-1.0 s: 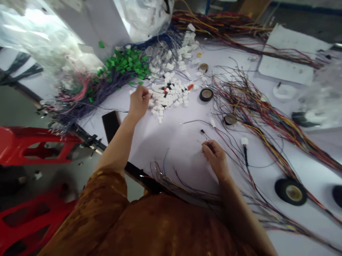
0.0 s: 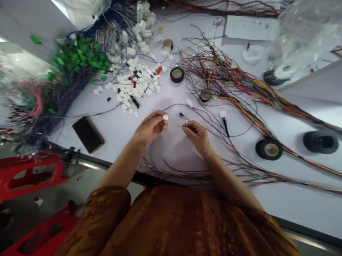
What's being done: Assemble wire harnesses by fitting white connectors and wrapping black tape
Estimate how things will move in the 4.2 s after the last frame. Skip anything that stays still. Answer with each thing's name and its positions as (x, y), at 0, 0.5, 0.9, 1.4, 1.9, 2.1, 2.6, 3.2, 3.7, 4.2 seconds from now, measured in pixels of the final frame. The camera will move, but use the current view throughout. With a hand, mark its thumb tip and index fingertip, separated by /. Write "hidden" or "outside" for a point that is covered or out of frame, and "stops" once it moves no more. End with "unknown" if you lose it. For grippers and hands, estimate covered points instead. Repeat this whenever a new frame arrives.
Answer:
small white connector: (166, 117) (176, 125) (177, 128) (178, 129) stops
left hand: (164, 115)/(163, 114) (176, 126)/(176, 125) (176, 127)/(177, 126) (177, 129)/(178, 127) (181, 131)/(181, 130) (181, 131)/(180, 129) (177, 126)/(178, 129) (179, 128)/(179, 130) stops
right hand: (183, 128)/(184, 130) (190, 125)/(189, 129) (183, 131)/(182, 137) (185, 132)/(183, 137) (182, 132)/(183, 138) (183, 131)/(185, 137) (184, 129)/(184, 131) (183, 132)/(183, 138) stops

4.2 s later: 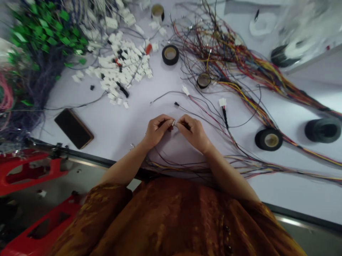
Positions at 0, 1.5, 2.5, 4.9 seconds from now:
small white connector: (173, 123) (174, 127) (175, 127) (163, 134)
multicolored wire harness: (235, 160) (239, 170) (239, 170) (276, 244)
left hand: (174, 121)/(174, 124) (174, 123)/(174, 126) (175, 123)/(176, 126) outside/(241, 255)

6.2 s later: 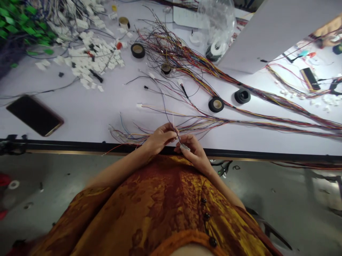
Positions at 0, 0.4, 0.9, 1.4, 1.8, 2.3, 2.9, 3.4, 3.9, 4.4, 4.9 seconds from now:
small white connector: (139, 106) (139, 106) (139, 106) (138, 103) (143, 94) (145, 96) (146, 99) (146, 99) (145, 98) (146, 100) (143, 97)
multicolored wire harness: (200, 122) (199, 122) (194, 118) (196, 114) (196, 108) (196, 107) (196, 108) stops
long white multi-pin connector: (185, 148) (198, 136) (214, 123) (228, 110) stops
left hand: (177, 135)/(176, 131) (149, 83)/(151, 87) (129, 66)/(137, 73) (142, 103)/(139, 95) (144, 93)/(144, 95) (144, 94)/(144, 97) (146, 99)/(146, 99) (146, 98)/(146, 97) (144, 96)/(144, 99) (146, 98)/(145, 101) (143, 96)/(142, 99)
right hand: (182, 149)/(182, 141) (195, 141)/(192, 145) (221, 103)/(224, 96) (146, 90)/(148, 92) (149, 94)/(148, 97) (150, 96)/(152, 102) (149, 98)/(154, 103) (148, 101)/(150, 107) (150, 94)/(151, 98) (149, 99)/(150, 102) (147, 103)/(147, 106)

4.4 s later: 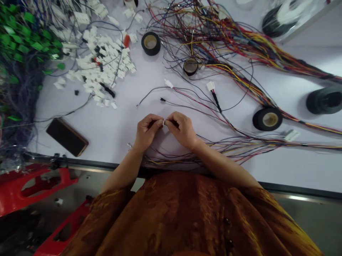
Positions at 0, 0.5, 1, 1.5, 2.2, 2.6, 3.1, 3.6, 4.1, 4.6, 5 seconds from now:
small white connector: (164, 122) (160, 122) (155, 123) (157, 116) (146, 117) (152, 123) (146, 125) (148, 128) (159, 135) (160, 133) (159, 126)
multicolored wire harness: (236, 141) (236, 142) (234, 142) (231, 141) (230, 141) (232, 143) (225, 144) (227, 154) (240, 157) (248, 157) (250, 152)
large black tape roll: (268, 119) (268, 119) (268, 119) (268, 119) (268, 119) (268, 119) (267, 118) (190, 120) (186, 118) (199, 114) (209, 123)
left hand: (163, 120)/(162, 122) (160, 121)/(159, 122) (158, 111)/(158, 121) (159, 105)/(160, 105) (156, 109)/(150, 117) (167, 125)/(165, 122) (167, 126)/(163, 125) (168, 130)/(167, 130) (178, 136)/(174, 132) (181, 133)/(176, 130) (193, 129)/(190, 122)
right hand: (167, 121)/(168, 125) (164, 127)/(164, 128) (175, 100)/(175, 102) (172, 103)/(171, 107) (172, 120)/(172, 121) (171, 123)/(170, 123) (279, 121)/(284, 119) (193, 109)/(187, 108) (182, 124)/(189, 111) (195, 130)/(202, 113) (212, 130)/(217, 115)

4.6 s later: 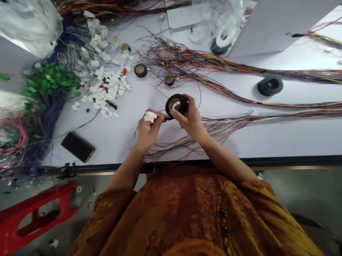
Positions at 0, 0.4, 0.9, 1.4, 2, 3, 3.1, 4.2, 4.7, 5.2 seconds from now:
small white connector: (149, 118) (148, 116) (158, 132) (158, 134) (152, 131) (161, 152) (142, 128) (146, 117) (168, 135) (201, 163)
multicolored wire harness: (212, 124) (217, 124) (223, 130) (229, 129) (229, 127) (234, 125) (236, 125) (223, 128) (225, 125) (215, 124)
large black tape roll: (177, 106) (187, 112) (181, 134) (182, 112) (187, 108) (193, 109) (200, 108) (206, 112) (192, 109) (181, 110)
left hand: (163, 115)/(161, 117) (173, 114)/(172, 113) (183, 127)/(183, 127) (183, 125)/(184, 127) (181, 119)/(180, 122) (192, 126)/(193, 125) (185, 115)/(185, 117) (196, 111)/(192, 113) (201, 115)/(201, 116) (193, 124)/(198, 123)
right hand: (174, 115)/(178, 104) (187, 114)/(190, 105) (178, 112)/(179, 107) (179, 113)/(177, 106) (191, 107)/(192, 101) (197, 108)/(197, 100) (200, 114)/(200, 101) (209, 114)/(210, 103) (205, 112)/(198, 111) (183, 112)/(178, 108)

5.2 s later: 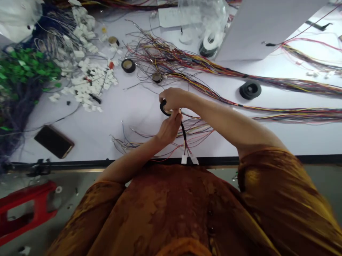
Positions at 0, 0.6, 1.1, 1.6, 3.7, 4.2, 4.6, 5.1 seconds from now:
small white connector: (184, 160) (144, 95) (146, 106) (141, 77) (145, 89) stops
multicolored wire harness: (198, 122) (197, 124) (199, 126) (193, 123) (191, 130) (191, 130) (188, 131) (195, 129)
large black tape roll: (166, 107) (186, 114) (203, 109) (220, 105) stops
left hand: (177, 121)/(182, 120) (181, 113)/(179, 112) (179, 110)/(177, 111) (177, 107)/(176, 105) unknown
right hand: (169, 109)/(163, 105) (182, 116)/(182, 110) (176, 124)/(175, 127) (183, 109)/(184, 105) (196, 136)/(195, 132) (187, 150)/(184, 145) (178, 151)/(176, 147) (160, 152)/(160, 153)

